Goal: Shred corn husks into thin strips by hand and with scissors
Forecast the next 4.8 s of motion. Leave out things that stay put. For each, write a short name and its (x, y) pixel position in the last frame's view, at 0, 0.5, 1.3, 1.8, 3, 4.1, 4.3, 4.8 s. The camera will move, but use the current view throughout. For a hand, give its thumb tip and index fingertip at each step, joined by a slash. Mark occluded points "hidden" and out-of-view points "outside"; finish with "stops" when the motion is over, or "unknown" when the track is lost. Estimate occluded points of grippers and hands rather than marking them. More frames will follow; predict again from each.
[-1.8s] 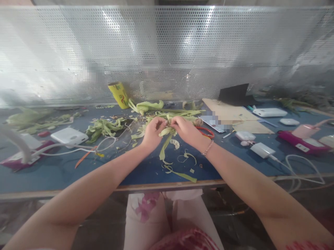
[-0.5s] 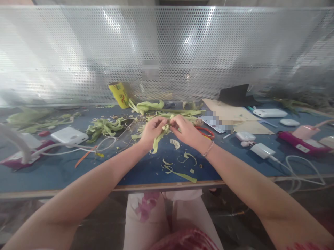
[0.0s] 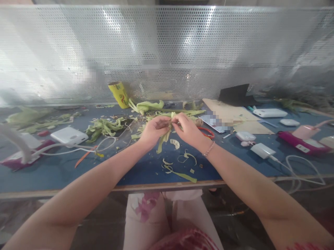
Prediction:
pale green corn husk bundle: (169, 131) (169, 132) (167, 130) (165, 129) (167, 128) (164, 120) (160, 120) (149, 113)
scissors with red and yellow handles: (204, 131) (204, 131) (204, 131) (204, 131) (204, 131) (192, 130) (193, 126) (183, 129)
left hand: (171, 129)/(170, 120) (172, 129)/(170, 121) (170, 122)/(169, 124) (168, 121)/(165, 125) (169, 121)/(172, 126) (164, 122)/(157, 118) (161, 119)/(156, 120) (152, 116)/(146, 114)
right hand: (175, 124)/(173, 125) (174, 125)/(173, 126) (173, 127)/(174, 131) (170, 127)/(174, 134) (172, 124)/(174, 131) (196, 134)/(195, 129) (193, 129)/(198, 129) (183, 134)/(189, 132)

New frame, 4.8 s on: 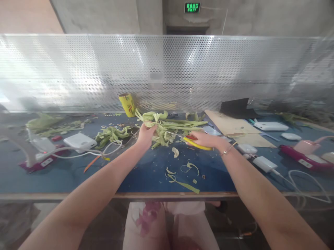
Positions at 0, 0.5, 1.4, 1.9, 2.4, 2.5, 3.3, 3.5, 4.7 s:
scissors with red and yellow handles: (187, 139) (178, 135) (176, 135) (179, 133) (183, 129) (182, 130) (180, 131) (180, 131) (189, 140)
right hand: (187, 144)/(192, 142) (177, 141)/(181, 137) (178, 139)/(180, 138) (179, 138)/(182, 135) (183, 135)/(186, 129) (183, 137)/(186, 130) (182, 137)/(185, 131) (182, 137)/(185, 131) (190, 139)/(195, 141)

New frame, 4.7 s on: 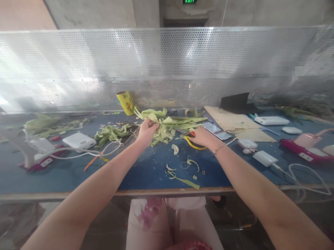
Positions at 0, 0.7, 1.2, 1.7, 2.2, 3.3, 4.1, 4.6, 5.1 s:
pale green corn husk bundle: (159, 124) (173, 132) (174, 133) (174, 132) (171, 130) (171, 129) (160, 123) (157, 121) (156, 120)
scissors with red and yellow handles: (189, 137) (193, 144) (193, 144) (193, 144) (193, 144) (193, 144) (192, 133) (187, 125) (184, 131)
left hand: (160, 124)/(157, 121) (175, 136)/(170, 129) (175, 137)/(170, 129) (176, 137)/(170, 129) (173, 132)/(171, 128) (172, 130)/(170, 129) (161, 124)/(160, 122) (159, 123)/(155, 120) (159, 127)/(154, 120)
right hand: (190, 136)/(194, 137) (176, 134)/(175, 134) (177, 132)/(178, 134) (177, 130)/(179, 133) (179, 129)/(179, 124) (180, 130)/(181, 131) (194, 136)/(199, 138) (187, 129)/(192, 125) (183, 138)/(188, 131)

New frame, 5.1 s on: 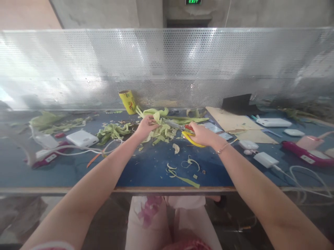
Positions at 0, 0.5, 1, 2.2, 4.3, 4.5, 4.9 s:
scissors with red and yellow handles: (185, 131) (184, 131) (184, 131) (183, 130) (177, 134) stops
left hand: (160, 126)/(155, 119) (161, 126)/(156, 119) (161, 127)/(157, 121) (161, 126)/(157, 123) (159, 122)/(157, 123) (162, 126)/(161, 125) (163, 124)/(164, 125)
right hand: (183, 137)/(189, 131) (183, 136)/(188, 132) (185, 135)/(187, 131) (184, 135)/(189, 133) (178, 137)/(179, 145) unknown

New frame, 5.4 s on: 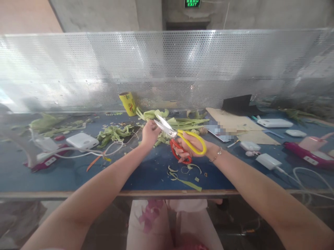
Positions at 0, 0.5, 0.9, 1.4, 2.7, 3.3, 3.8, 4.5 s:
pale green corn husk bundle: (157, 117) (159, 118) (161, 118) (162, 119) (166, 116) (173, 118) stops
left hand: (162, 127)/(159, 125) (166, 128)/(161, 127) (170, 127)/(163, 129) (170, 128)/(163, 130) (166, 128)/(164, 119) (170, 132)/(170, 124) stops

